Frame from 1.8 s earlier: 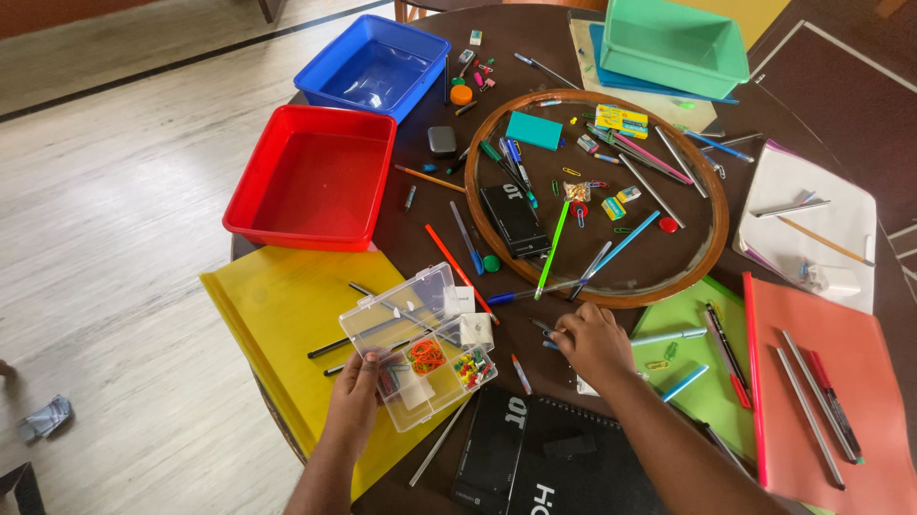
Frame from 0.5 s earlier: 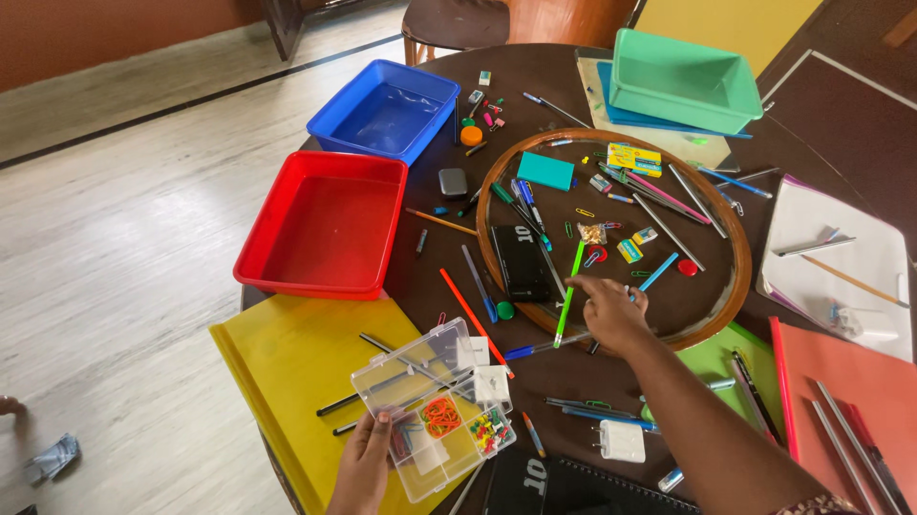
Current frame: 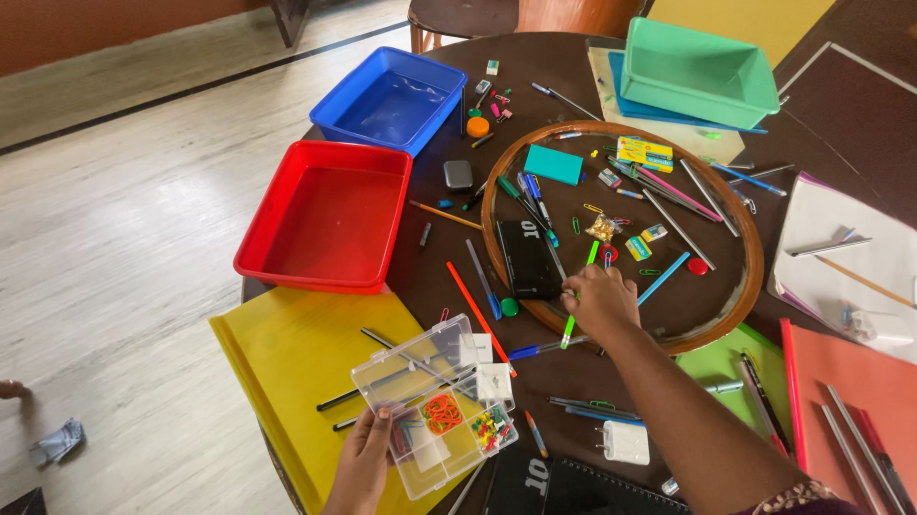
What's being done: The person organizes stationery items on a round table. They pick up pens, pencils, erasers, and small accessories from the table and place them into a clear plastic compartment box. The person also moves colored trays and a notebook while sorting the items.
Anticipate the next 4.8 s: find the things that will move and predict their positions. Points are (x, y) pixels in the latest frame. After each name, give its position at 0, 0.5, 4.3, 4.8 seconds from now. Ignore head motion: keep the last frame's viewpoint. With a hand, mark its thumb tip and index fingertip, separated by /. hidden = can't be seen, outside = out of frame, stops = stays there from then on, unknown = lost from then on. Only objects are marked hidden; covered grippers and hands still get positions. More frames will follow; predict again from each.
right hand: (565, 297)/(566, 289) (523, 403)/(525, 388) (651, 173)/(644, 173) (615, 163)/(623, 159)

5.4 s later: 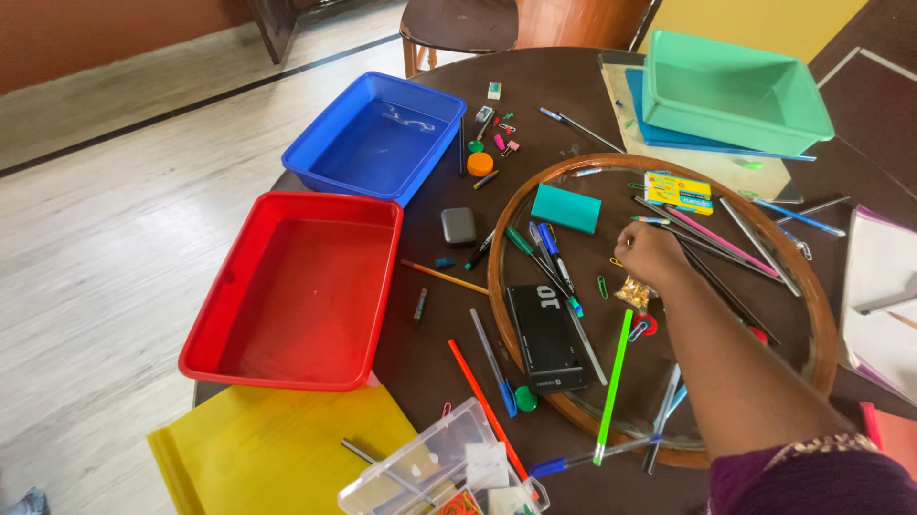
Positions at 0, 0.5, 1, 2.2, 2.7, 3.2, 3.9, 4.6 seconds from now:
clear plastic compartment box: (441, 469) (471, 503) outside outside outside outside (261, 508) (260, 478)
white charger plug: (510, 502) (510, 502) (510, 502) (510, 502) (510, 502) (510, 502) outside outside
left hand: (377, 482)/(391, 468) outside/(424, 503) outside outside outside outside (169, 490)/(219, 479) (182, 467)/(225, 464)
right hand: (619, 249)/(624, 247) (666, 464)/(657, 455) outside outside outside outside outside outside

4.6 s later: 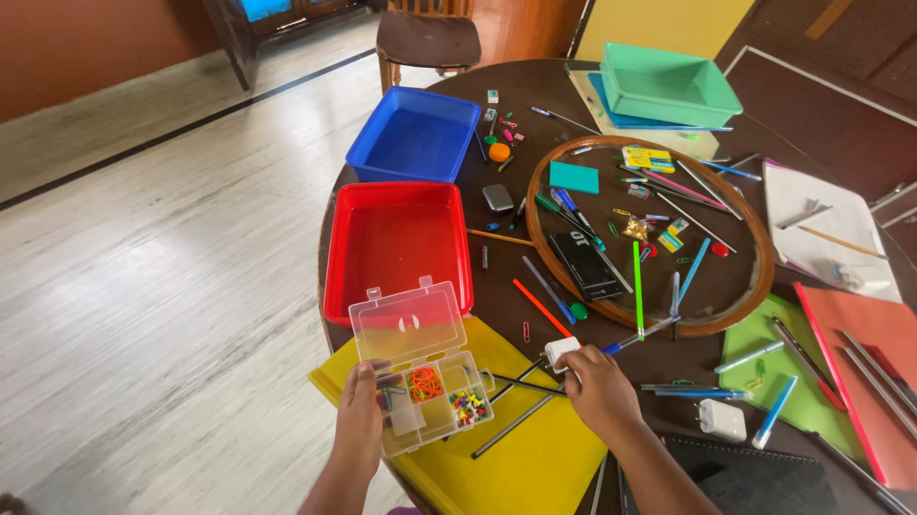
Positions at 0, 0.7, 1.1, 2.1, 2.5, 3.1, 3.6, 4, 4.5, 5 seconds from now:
clear plastic compartment box: (420, 369) (429, 367) (446, 356) (476, 342) (483, 331) (492, 341) (518, 347) (537, 335) (578, 294) (586, 293)
green paper clip: (683, 260) (683, 260) (683, 260) (683, 260) (683, 260) (683, 260) (683, 260) (683, 260) (683, 260) (666, 254)
left hand: (364, 368)/(389, 366) (374, 365)/(397, 364) (399, 354)/(420, 354) (424, 340)/(443, 340) (431, 335)/(448, 335) (437, 333)/(458, 335) (468, 339)/(490, 342) (483, 328)/(504, 329) (530, 293)/(547, 294) (543, 292)/(554, 295)
right hand: (564, 376)/(558, 367) (515, 325)/(513, 318) (446, 370)/(442, 361) (622, 260)/(617, 253) (612, 232)/(612, 228) (613, 254)/(616, 248) (531, 363)/(523, 354) (621, 371)/(616, 364) (695, 255)/(687, 246) (672, 255)/(670, 250)

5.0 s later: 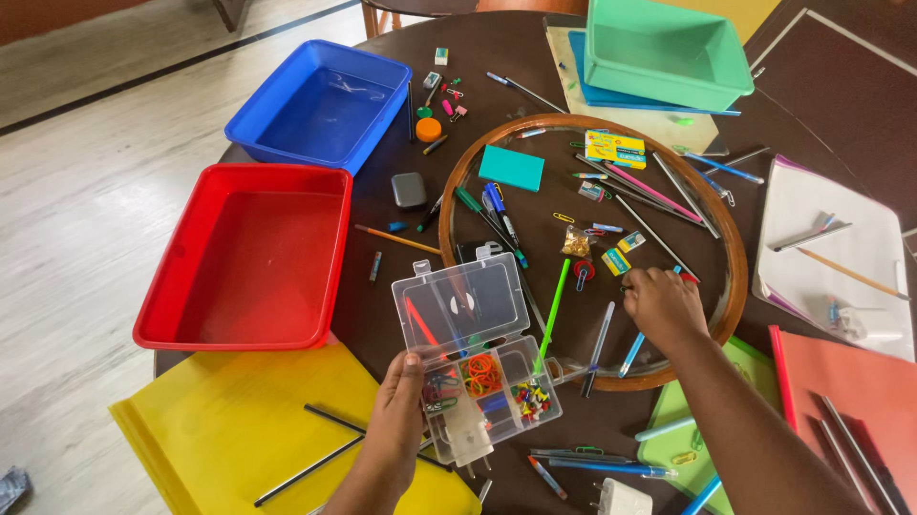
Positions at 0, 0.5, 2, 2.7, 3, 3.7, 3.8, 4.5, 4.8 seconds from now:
clear plastic compartment box: (476, 358) (477, 361) (473, 369) (471, 376) (474, 374) (486, 374) (474, 371) (456, 377) (460, 378)
pair of grey and black pens: (599, 348) (599, 348) (599, 348) (599, 348) (599, 348) (599, 348) (599, 348) (599, 348) (610, 332)
left hand: (411, 356)/(438, 352) (413, 362)/(440, 359) (405, 373)/(435, 368) (402, 378)/(434, 375) (406, 376)/(436, 372) (422, 373)/(447, 370) (411, 374)/(436, 369) (390, 382)/(421, 378) (394, 382)/(424, 378)
right hand: (630, 293)/(630, 285) (624, 292)/(628, 288) (577, 279)/(586, 261) (596, 279)/(604, 270) (597, 288)/(593, 265) (524, 347)/(520, 337) (598, 297)/(598, 285) (654, 315)/(645, 302) (622, 314)/(628, 290)

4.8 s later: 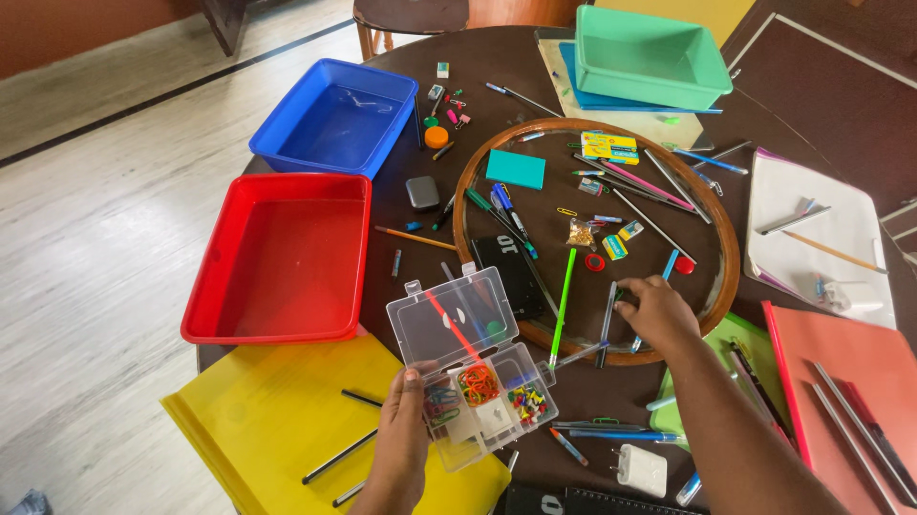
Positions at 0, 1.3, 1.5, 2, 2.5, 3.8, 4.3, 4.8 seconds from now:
clear plastic compartment box: (471, 368) (493, 357) (505, 356) (484, 357) (475, 358) (501, 379) (518, 430) (442, 417)
pair of grey and black pens: (608, 323) hidden hidden (568, 391) stops
left hand: (410, 372)/(437, 369) (450, 359)/(471, 356) (447, 357)/(469, 356) (423, 363)/(445, 357) (415, 369)/(437, 363) (444, 384)/(467, 376) (457, 423)/(488, 418) (365, 419)/(397, 410)
right hand: (617, 308)/(622, 285) (510, 371)/(504, 361) (543, 328)/(539, 319) (612, 222)/(602, 211) (608, 222)/(602, 221) (529, 387)/(521, 374) (521, 466)/(506, 442) (618, 453)/(615, 435)

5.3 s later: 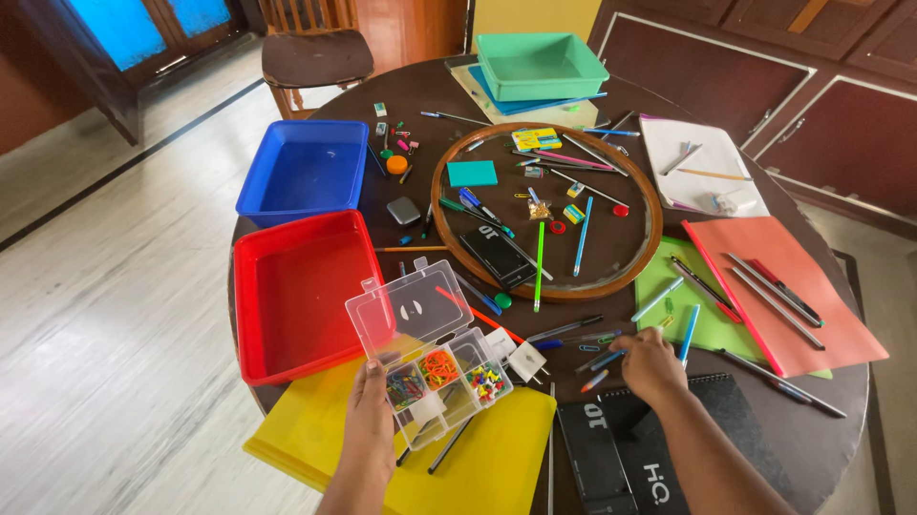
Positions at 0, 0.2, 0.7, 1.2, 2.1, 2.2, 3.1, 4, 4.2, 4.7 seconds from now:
clear plastic compartment box: (427, 352) (432, 359) (457, 358) (490, 354) (509, 366) (510, 365) (521, 375) (540, 368) (542, 367) (555, 371)
left hand: (373, 363)/(397, 359) (375, 367)/(400, 363) (401, 363)/(425, 361) (436, 356)/(458, 356) (457, 366)/(476, 365) (456, 366)/(476, 366) (469, 370)/(488, 370) (489, 362)/(504, 364) (492, 363)/(507, 364) (504, 366)/(520, 368)
right hand: (627, 357)/(613, 343) (618, 341)/(616, 334) (614, 349)/(611, 336) (590, 328)/(594, 325) (584, 356)/(579, 344) (585, 353)/(580, 342) (679, 323)/(674, 312) (670, 339)/(668, 337) (664, 338)/(665, 335) (663, 342)/(661, 338)

